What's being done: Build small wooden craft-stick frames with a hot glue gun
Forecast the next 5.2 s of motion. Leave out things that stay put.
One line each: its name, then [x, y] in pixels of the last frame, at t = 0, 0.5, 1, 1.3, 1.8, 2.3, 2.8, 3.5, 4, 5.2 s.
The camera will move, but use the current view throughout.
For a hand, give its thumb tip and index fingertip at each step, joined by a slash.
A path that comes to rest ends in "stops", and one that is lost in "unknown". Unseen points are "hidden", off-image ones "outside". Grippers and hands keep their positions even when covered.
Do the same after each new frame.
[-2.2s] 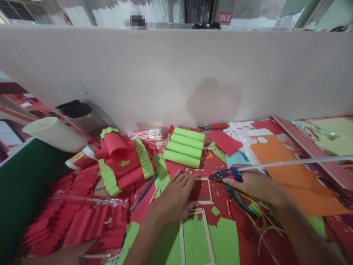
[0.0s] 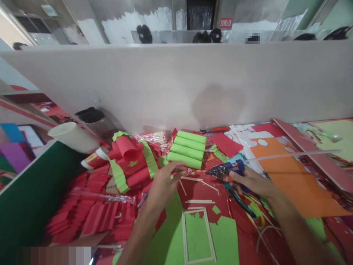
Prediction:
blue hot glue gun: [231, 169] [219, 173] [219, 176] [219, 175] [221, 173] [219, 174] [221, 174] [221, 175] [221, 175] [239, 179]
wooden craft stick: [200, 202] [200, 202] [200, 202] [200, 202] [200, 202] [200, 202] [200, 202] [200, 202] [200, 202] [208, 199]
left hand: [183, 172]/[185, 166] [172, 182]/[183, 171] [175, 180]/[186, 171] [178, 181]/[188, 171] [171, 189]/[186, 179] [179, 205]/[190, 198] [173, 208]/[189, 198] [181, 185]/[190, 173] [183, 185]/[193, 172] [201, 201]/[204, 199]
right hand: [228, 173]/[228, 181] [217, 175]/[214, 179] [219, 177]/[215, 183] [218, 176]/[212, 178] [220, 174]/[214, 177] [218, 175]/[213, 180] [219, 174]/[213, 178] [220, 175]/[215, 179] [220, 176]/[214, 179] [237, 187]/[236, 185]

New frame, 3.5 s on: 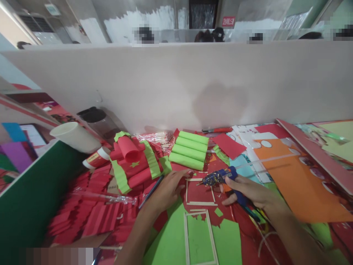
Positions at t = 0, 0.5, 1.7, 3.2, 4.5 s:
blue hot glue gun: [224, 177] [224, 177] [242, 182] [221, 170] [240, 185]
wooden craft stick: [202, 203] [202, 203] [210, 202] [205, 202] [209, 202]
left hand: [182, 187]/[192, 174] [185, 187]/[195, 174] [203, 204]/[206, 201] [191, 204]/[191, 198] [207, 218]/[212, 215]
right hand: [223, 178]/[217, 181] [222, 178]/[216, 181] [240, 190]/[238, 188] [218, 175]/[214, 177] [237, 191]/[243, 194]

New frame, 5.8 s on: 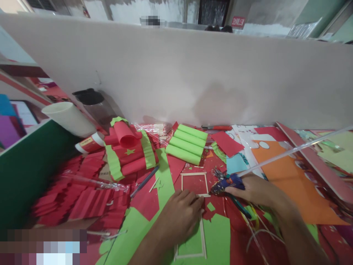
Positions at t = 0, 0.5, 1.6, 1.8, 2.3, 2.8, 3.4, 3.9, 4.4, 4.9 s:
blue hot glue gun: [230, 184] [231, 185] [236, 181] [236, 184] [237, 188] [247, 175] [214, 186] [205, 189] stops
wooden craft stick: [202, 195] [202, 195] [202, 196] [202, 195] [202, 196] [202, 196] [194, 196] stops
left hand: [203, 211]/[205, 206] [203, 210]/[204, 206] [200, 209]/[203, 204] [199, 208]/[201, 204] [198, 208]/[201, 205] [195, 207]/[200, 201] [177, 199]/[177, 198] stops
right hand: [225, 188]/[237, 194] [226, 190]/[236, 195] [231, 186]/[241, 193] [232, 190]/[240, 194] [234, 189]/[243, 195] [248, 182]/[247, 191] [211, 191]/[212, 188] [201, 194]/[206, 195] [200, 195]/[204, 195] [200, 193]/[207, 197]

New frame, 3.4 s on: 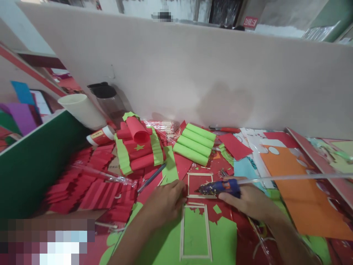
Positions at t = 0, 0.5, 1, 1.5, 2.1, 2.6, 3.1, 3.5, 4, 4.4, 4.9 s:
blue hot glue gun: [224, 188] [214, 191] [213, 191] [213, 191] [213, 190] [216, 190] [220, 185] [232, 188] [260, 154] [253, 160] [246, 163]
left hand: [183, 197]/[184, 197] [185, 197]/[186, 198] [186, 196]/[187, 198] [184, 196]/[186, 198] [180, 194]/[183, 196] [180, 194]/[183, 196] [179, 192]/[182, 194] [178, 189]/[182, 191] [180, 185]/[183, 188] [181, 186]/[187, 187] [180, 181]/[185, 182]
right hand: [221, 194]/[220, 190] [210, 195]/[213, 196] [208, 196]/[211, 196] [208, 194]/[214, 199] [208, 193]/[212, 197] [211, 194]/[214, 196] [216, 191]/[216, 195] [232, 191]/[230, 199] [255, 168]/[257, 169] [255, 170]/[260, 172] [250, 174]/[256, 173]

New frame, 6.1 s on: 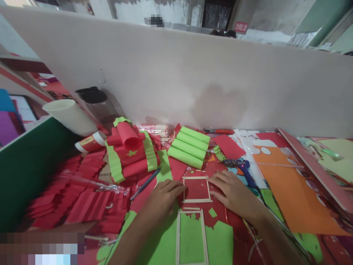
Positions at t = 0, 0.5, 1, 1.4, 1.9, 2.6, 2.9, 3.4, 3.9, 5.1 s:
left hand: [174, 199]/[188, 189] [170, 195]/[185, 185] [168, 198]/[185, 186] [169, 196]/[185, 185] [186, 202]/[183, 174] [188, 203]/[185, 171] [188, 203]/[185, 171] [188, 203]/[185, 172] [186, 205]/[184, 178] [185, 204]/[185, 186]
right hand: [212, 193]/[206, 183] [208, 201]/[201, 174] [206, 200]/[201, 172] [206, 200]/[201, 173] [206, 200]/[201, 173] [207, 201]/[201, 173] [209, 200]/[203, 173] [210, 200]/[204, 174] [215, 201]/[209, 182] [211, 201]/[208, 188]

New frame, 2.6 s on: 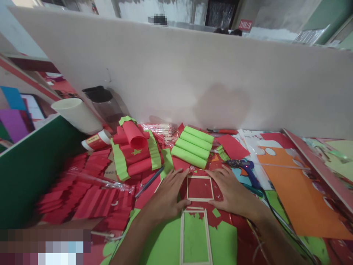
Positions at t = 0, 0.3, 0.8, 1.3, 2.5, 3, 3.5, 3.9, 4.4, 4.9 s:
left hand: [192, 202]/[188, 171] [192, 203]/[188, 171] [192, 202]/[188, 172] [190, 204]/[188, 177] [189, 203]/[188, 185] stops
right hand: [210, 200]/[205, 173] [213, 200]/[207, 173] [214, 200]/[207, 174] [218, 202]/[212, 182] [215, 201]/[212, 188] [215, 202]/[211, 187] [214, 201]/[211, 187] [214, 201]/[210, 187] [216, 202]/[212, 186] [215, 203]/[213, 189]

